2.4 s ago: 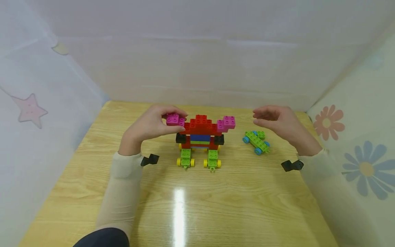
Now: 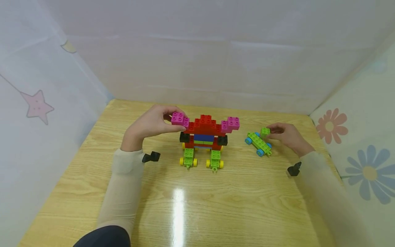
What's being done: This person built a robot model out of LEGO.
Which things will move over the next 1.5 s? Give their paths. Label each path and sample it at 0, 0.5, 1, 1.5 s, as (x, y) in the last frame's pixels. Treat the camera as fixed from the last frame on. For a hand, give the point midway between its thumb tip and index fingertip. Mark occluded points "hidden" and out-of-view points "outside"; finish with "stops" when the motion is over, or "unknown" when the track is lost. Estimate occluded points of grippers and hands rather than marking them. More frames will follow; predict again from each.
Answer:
small lime green square brick: (265, 132) (260, 123) (250, 113) (237, 109)
right hand: (261, 131) (255, 122) (245, 114) (232, 111)

